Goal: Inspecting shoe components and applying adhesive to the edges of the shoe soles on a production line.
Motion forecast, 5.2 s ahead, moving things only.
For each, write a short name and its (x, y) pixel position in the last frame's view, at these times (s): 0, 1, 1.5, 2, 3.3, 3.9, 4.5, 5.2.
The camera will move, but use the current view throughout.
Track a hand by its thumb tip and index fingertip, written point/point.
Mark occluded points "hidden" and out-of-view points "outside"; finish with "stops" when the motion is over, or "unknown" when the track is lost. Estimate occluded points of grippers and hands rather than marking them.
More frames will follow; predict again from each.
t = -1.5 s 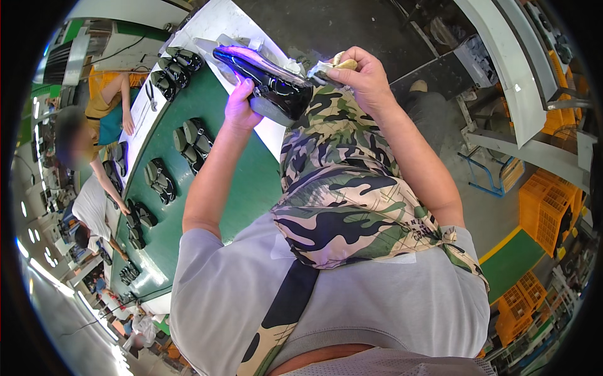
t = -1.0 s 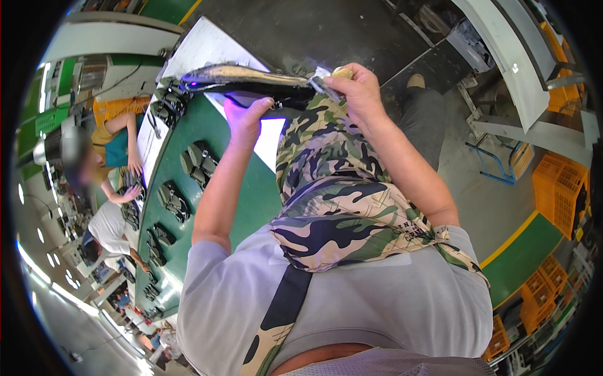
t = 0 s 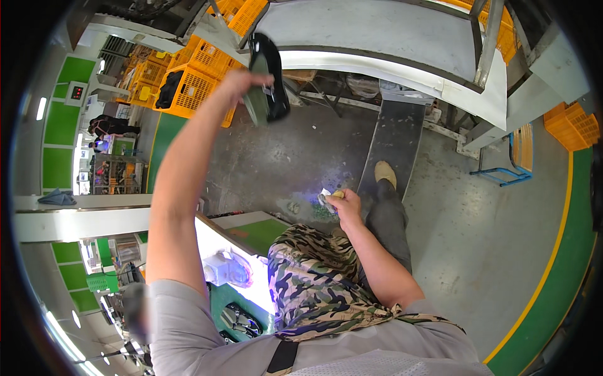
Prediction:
small adhesive brush with cloth wrap: (329, 199) (345, 194) (334, 203) (309, 207) (245, 265) (229, 290) (218, 276) (247, 294)
glossy black shoe on green last: (245, 318) (245, 318) (249, 309) (279, 338) (224, 336) (230, 325) (239, 320) (239, 320)
left hand: (270, 82)/(263, 79) (279, 293)/(267, 290) (250, 294)/(244, 300) (300, 338)/(297, 328) (234, 308)/(230, 294) (257, 302)/(236, 291) (268, 321)/(262, 295) (253, 314)/(256, 290)
right hand: (327, 197)/(334, 196) (346, 190)/(344, 189) (333, 197)/(334, 196) (307, 202)/(307, 201) (241, 266)/(245, 259) (228, 292)/(230, 285) (220, 276)/(219, 273) (250, 295)/(249, 292)

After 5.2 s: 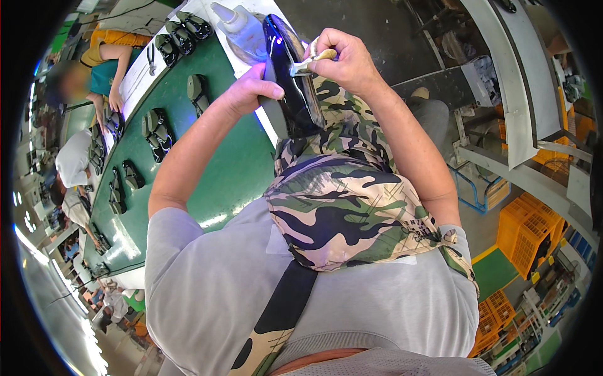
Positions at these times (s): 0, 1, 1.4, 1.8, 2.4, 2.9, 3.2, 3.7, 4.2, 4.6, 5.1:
small adhesive brush with cloth wrap: (311, 61) (357, 61) (383, 63) (422, 67) (424, 69) (425, 71) (417, 69) (423, 78) (424, 66) (397, 55) (389, 56)
glossy black shoe on green last: (290, 80) (301, 54) (343, 22) outside hidden hidden outside stops
glossy black shoe on green last: (198, 95) (198, 95) (198, 95) (198, 95) (198, 95) (198, 95) (198, 95) (198, 95) (215, 91) (219, 124) (221, 116)
left hand: (280, 95)/(299, 71) (283, 68)/(293, 42) (332, 53)/(327, 26) outside unknown
right hand: (312, 65)/(321, 60) (360, 63)/(370, 62) (384, 66)/(391, 68) (426, 67)/(428, 73) (427, 68)/(428, 72) (427, 70)/(429, 75) (420, 69)/(424, 72) (430, 76)/(427, 75) (433, 62)/(431, 63) (405, 49)/(404, 50) (394, 51)/(400, 54)

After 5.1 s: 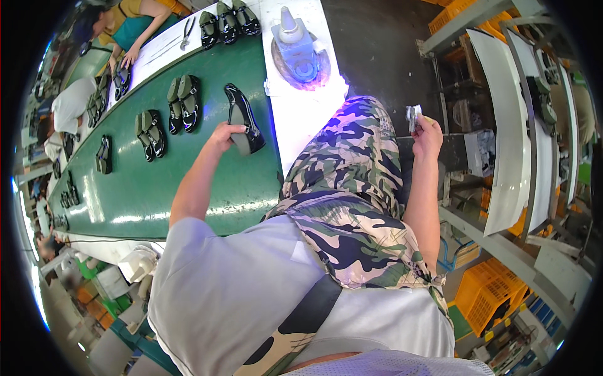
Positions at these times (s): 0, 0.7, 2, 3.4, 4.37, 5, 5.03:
small adhesive brush with cloth wrap: (414, 118) (374, 79) (401, 78) (370, 122) (394, 128) (418, 124) (418, 126)
glossy black shoe on green last: (243, 118) (341, 129) (377, 125) (355, 115) (352, 106) (399, 95) (409, 92)
left hand: (244, 127)/(246, 121) (322, 100)/(332, 91) (330, 146)/(349, 117) (335, 104)/(344, 97) (319, 83)/(332, 81) (348, 88)/(346, 56) (353, 86)/(352, 54)
right hand: (419, 114)/(423, 118) (373, 79)/(381, 77) (402, 81)/(412, 81) (371, 127)/(383, 125) (394, 132)/(403, 132) (428, 124)/(429, 125) (428, 126)/(429, 128)

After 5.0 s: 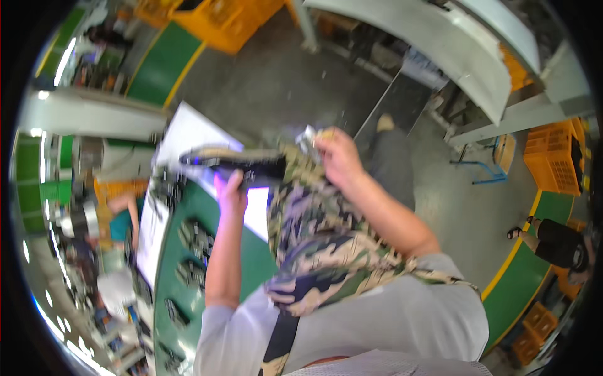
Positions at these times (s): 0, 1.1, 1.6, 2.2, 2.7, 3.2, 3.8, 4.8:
small adhesive brush with cloth wrap: (311, 142) (352, 139) (352, 125) (256, 157) (248, 158) (238, 167) (242, 159) (200, 182)
glossy black shoe on green last: (202, 236) (202, 236) (202, 236) (204, 226) (211, 234) (220, 243) (240, 244) (186, 268)
glossy black shoe on green last: (190, 243) (190, 243) (190, 243) (189, 226) (202, 231) (220, 258) stops
left hand: (241, 172)/(225, 149) outside (226, 226)/(212, 223) (208, 213)/(193, 213) (227, 235)/(220, 227) (254, 258)/(234, 245) (252, 243)/(249, 246) (211, 229)/(192, 225)
right hand: (318, 133)/(321, 133) (345, 135)/(349, 134) (356, 119)/(353, 119) (255, 154)/(257, 150) (247, 160)/(251, 154) (239, 163)/(237, 163) (242, 159)/(244, 156) (196, 185)/(204, 174)

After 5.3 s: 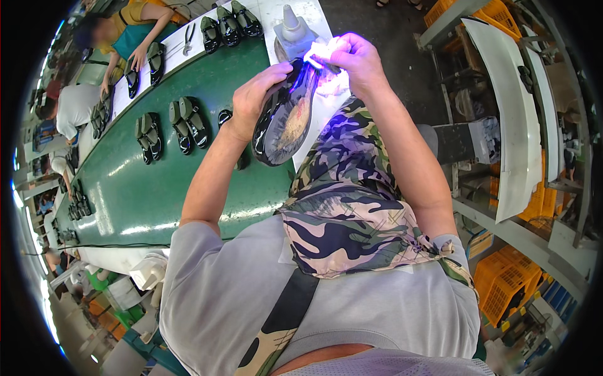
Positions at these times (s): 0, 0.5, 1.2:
small adhesive brush with cloth wrap: (323, 54) (342, 63) (361, 52)
glossy black shoe on green last: (285, 113) (311, 90) (328, 84)
left hand: (286, 92)/(283, 75) (307, 96)/(309, 64) (317, 112)/(323, 74)
right hand: (325, 56)/(334, 51) (344, 62)/(352, 55) (360, 48)/(369, 44)

